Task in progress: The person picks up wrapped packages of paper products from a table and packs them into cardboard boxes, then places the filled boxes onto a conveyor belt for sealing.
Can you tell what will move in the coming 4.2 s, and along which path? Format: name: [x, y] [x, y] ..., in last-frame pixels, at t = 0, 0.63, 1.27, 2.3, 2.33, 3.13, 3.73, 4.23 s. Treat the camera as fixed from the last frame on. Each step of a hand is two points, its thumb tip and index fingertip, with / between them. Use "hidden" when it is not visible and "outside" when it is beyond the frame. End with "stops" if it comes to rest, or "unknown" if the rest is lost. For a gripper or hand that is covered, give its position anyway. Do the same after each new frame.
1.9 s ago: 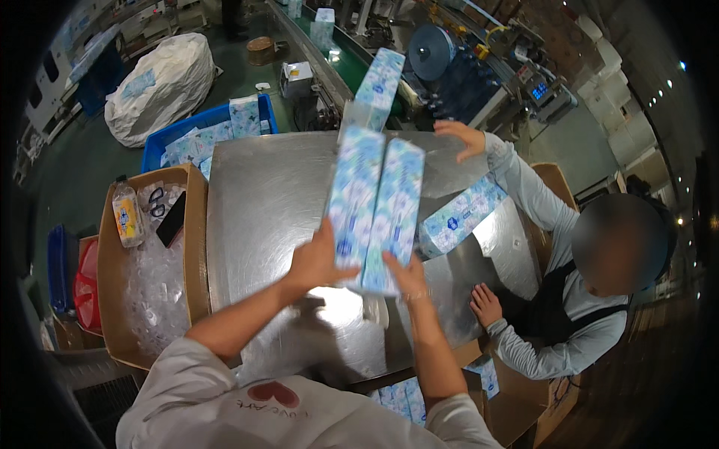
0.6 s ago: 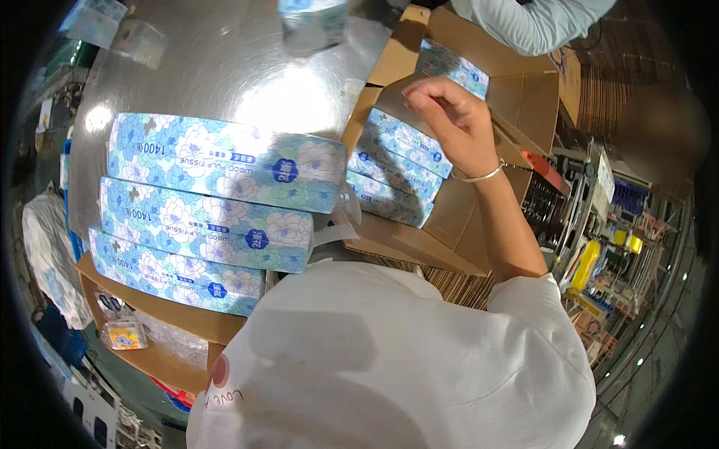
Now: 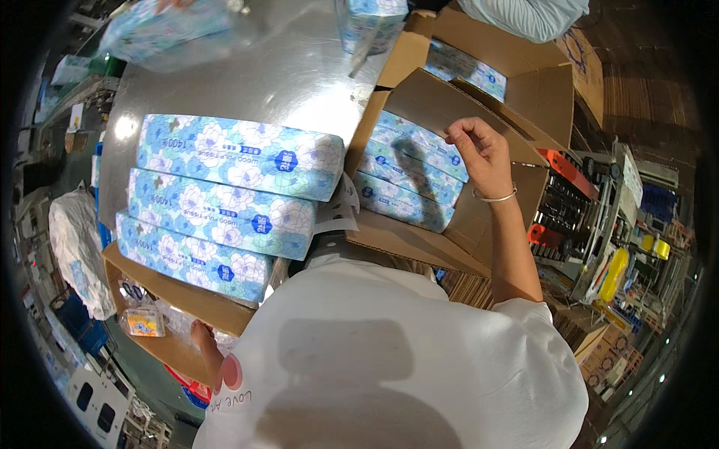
blue floral tissue pack: [193, 258] [193, 258] [193, 258] [193, 258] [193, 246] [373, 206] [375, 201] [445, 228]
blue floral tissue pack: [220, 213] [220, 213] [220, 213] [220, 213] [215, 206] [467, 241] [456, 224] [470, 226]
blue floral tissue pack: [239, 155] [239, 155] [239, 155] [243, 131] [239, 134] [539, 148] [449, 160] [473, 159]
left hand: [203, 319]/[208, 321] [231, 314]/[232, 320] [227, 230]/[235, 234] [191, 251]/[202, 242] [194, 239]/[210, 228] [387, 278]/[380, 244] [396, 245]/[393, 223] [466, 248]/[443, 181]
right hand: [451, 134]/[450, 135] [430, 141]/[430, 141] [459, 147]/[456, 147] [245, 113]/[254, 117] [240, 114]/[250, 119] [601, 225]/[565, 127] [515, 198]/[526, 173] [474, 234]/[476, 190]

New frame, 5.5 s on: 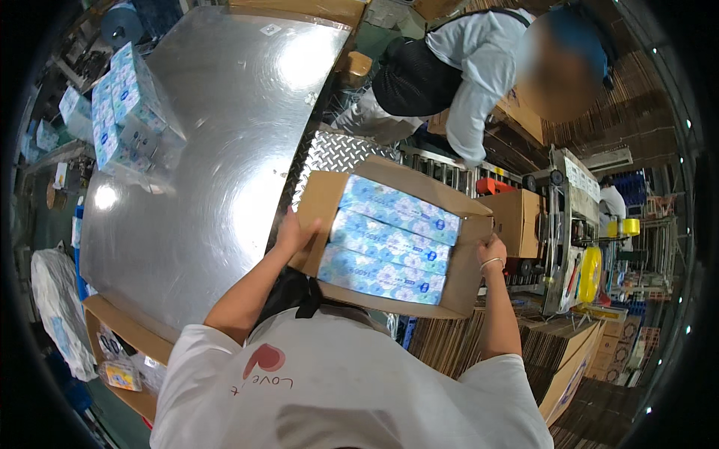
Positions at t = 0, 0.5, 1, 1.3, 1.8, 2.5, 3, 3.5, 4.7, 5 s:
brown MANHUA cardboard box: [391, 241] [397, 244] [390, 247] [386, 241] [479, 221] hidden hidden hidden hidden hidden
left hand: [315, 219]/[299, 213] [361, 243]/[356, 248] [359, 235]/[343, 195] [347, 222]/[333, 205] [460, 205]/[456, 191] [342, 255]/[342, 247] [158, 374]/[158, 376] [149, 363]/[149, 362] [186, 359]/[188, 365] [195, 353]/[187, 347]
right hand: [478, 242]/[486, 236] [420, 247]/[441, 227] [437, 242]/[448, 230] [446, 222]/[447, 220] [506, 208]/[517, 201] [444, 225]/[446, 213] [152, 315]/[148, 307] [172, 347]/[168, 343] [202, 340]/[200, 333] [210, 337]/[208, 327]

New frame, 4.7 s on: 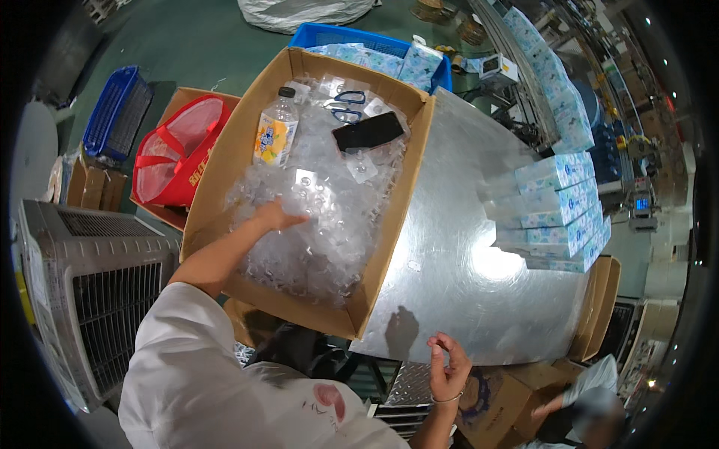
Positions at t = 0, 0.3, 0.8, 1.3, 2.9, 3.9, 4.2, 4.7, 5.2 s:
brown MANHUA cardboard box: hidden hidden hidden hidden hidden outside [449, 447] [439, 439] [457, 445]
left hand: [309, 220]/[284, 202] [355, 274]/[338, 239] [359, 213]/[359, 184] [320, 230]/[324, 224] unknown
right hand: [437, 346]/[438, 339] [446, 360]/[448, 352] [438, 384]/[442, 376] [431, 423]/[439, 416] unknown

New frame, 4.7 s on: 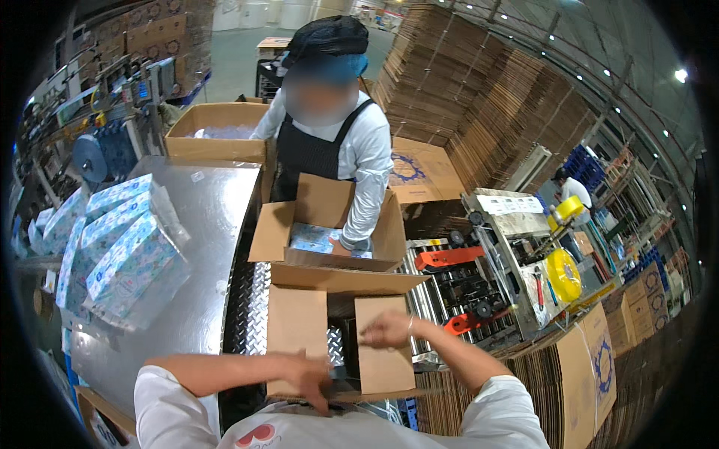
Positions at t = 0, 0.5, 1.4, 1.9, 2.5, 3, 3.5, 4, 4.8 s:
brown MANHUA cardboard box: [340, 337] [334, 323] [351, 319] [325, 327] [321, 337] [323, 324] [307, 341] stops
blue floral tissue pack: hidden hidden hidden hidden [96, 285] [77, 286] [81, 276] [102, 302] [106, 313]
blue floral tissue pack: hidden hidden hidden hidden hidden [78, 247] [92, 250] [120, 279] [165, 288]
blue floral tissue pack: hidden hidden hidden hidden hidden [77, 221] [81, 229] [99, 257] [178, 244]
left hand: [319, 407]/[324, 376] [297, 325]/[263, 301] [259, 313]/[269, 315] [256, 314]/[263, 294] [264, 339]/[256, 334] [116, 300]/[105, 289] [103, 262]/[98, 261] [124, 309]/[119, 304] [137, 334]/[142, 325]
right hand: [366, 331]/[366, 321] [353, 343]/[355, 323] [440, 336]/[434, 341] [389, 318]/[400, 300] [384, 322]/[381, 319] [361, 289]/[364, 265] [122, 236]/[116, 218] [162, 284]/[157, 252] [198, 257]/[193, 248]

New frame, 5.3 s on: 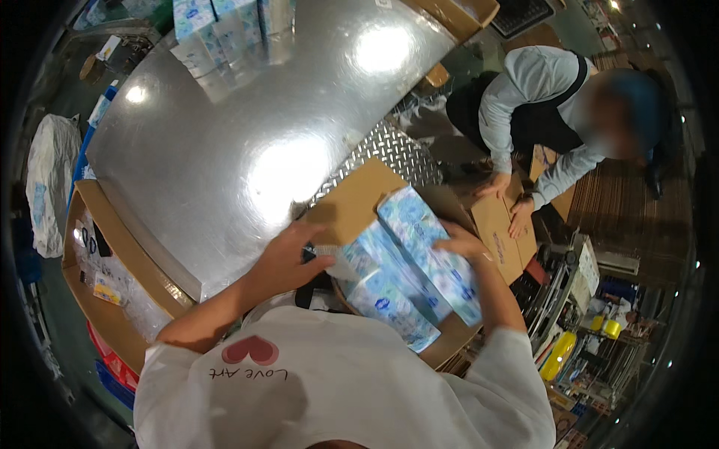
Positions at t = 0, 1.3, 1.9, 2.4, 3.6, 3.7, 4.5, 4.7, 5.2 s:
brown MANHUA cardboard box: [399, 264] [399, 264] [399, 264] [395, 257] [389, 224] stops
blue floral tissue pack: [382, 305] [385, 280] [396, 279] [405, 243] hidden hidden hidden hidden hidden
blue floral tissue pack: [402, 275] [351, 269] [351, 269] [351, 269] hidden hidden hidden hidden hidden
blue floral tissue pack: [433, 253] [376, 241] [402, 244] hidden hidden hidden hidden hidden hidden
blue floral tissue pack: hidden hidden hidden hidden [156, 61] [161, 61] [180, 131] [244, 104] [358, 240]
clear plastic adhesive hook: hidden hidden hidden hidden hidden hidden [125, 295] [111, 293] [193, 196]
left hand: [332, 266]/[326, 235] [373, 309]/[390, 290] [368, 271]/[362, 243] [357, 288]/[356, 272] [139, 232]/[137, 228] [128, 251]/[126, 251] [118, 297]/[121, 296] [104, 301]/[105, 297] [168, 197]/[174, 191]
right hand: [441, 254]/[431, 226] [372, 240]/[375, 227] [380, 309]/[394, 270] [396, 279]/[425, 244] [164, 96]/[164, 79] [154, 94]/[161, 80] [182, 122]/[189, 75] [281, 119]/[294, 56] [374, 274]/[374, 234]

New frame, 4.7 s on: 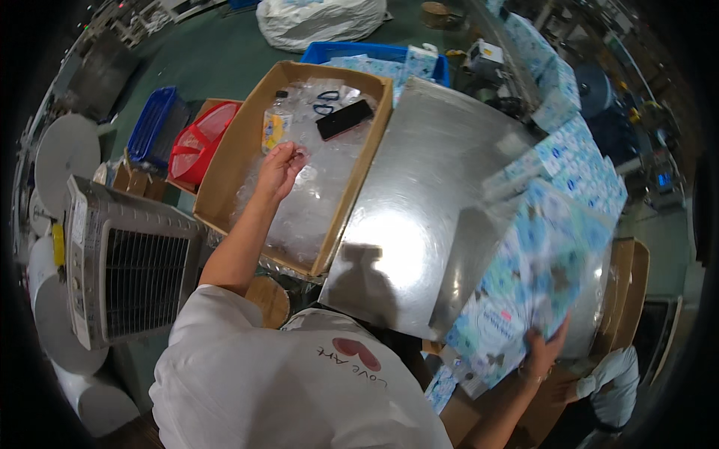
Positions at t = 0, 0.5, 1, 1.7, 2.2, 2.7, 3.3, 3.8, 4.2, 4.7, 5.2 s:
brown MANHUA cardboard box: [461, 404] [461, 404] [461, 404] [461, 404] [461, 404] [461, 404] [461, 404] [461, 404] [461, 404] [428, 421] [439, 433]
blue floral tissue pack: [528, 286] [416, 377] [403, 381] hidden hidden hidden hidden hidden hidden hidden hidden
clear plastic adhesive hook: [299, 155] [468, 286] hidden hidden hidden hidden hidden hidden hidden hidden hidden
blue floral tissue pack: hidden [546, 145] [546, 145] [546, 145] [555, 160] [544, 209] [471, 294] [532, 403] [455, 442] outside outside
blue floral tissue pack: hidden [561, 174] [561, 174] [561, 174] [569, 190] [573, 214] [494, 275] [535, 374] [461, 434] [460, 442] [460, 442]
left hand: [287, 143]/[292, 145] [466, 266]/[469, 266] [436, 406]/[455, 397] [535, 184]/[540, 167] [543, 172]/[533, 162] [521, 253]/[516, 221] [441, 150]/[448, 165] [572, 262]/[564, 274] [476, 383]/[484, 376] [466, 345]/[455, 337] [421, 403]/[453, 409]
right hand: [533, 331]/[563, 305] [391, 398]/[426, 386] [386, 391]/[422, 380] [468, 338]/[484, 325] [544, 215]/[553, 217] [557, 253]/[553, 253] [478, 366]/[486, 357] [466, 428]/[470, 414] [401, 445]/outside outside outside

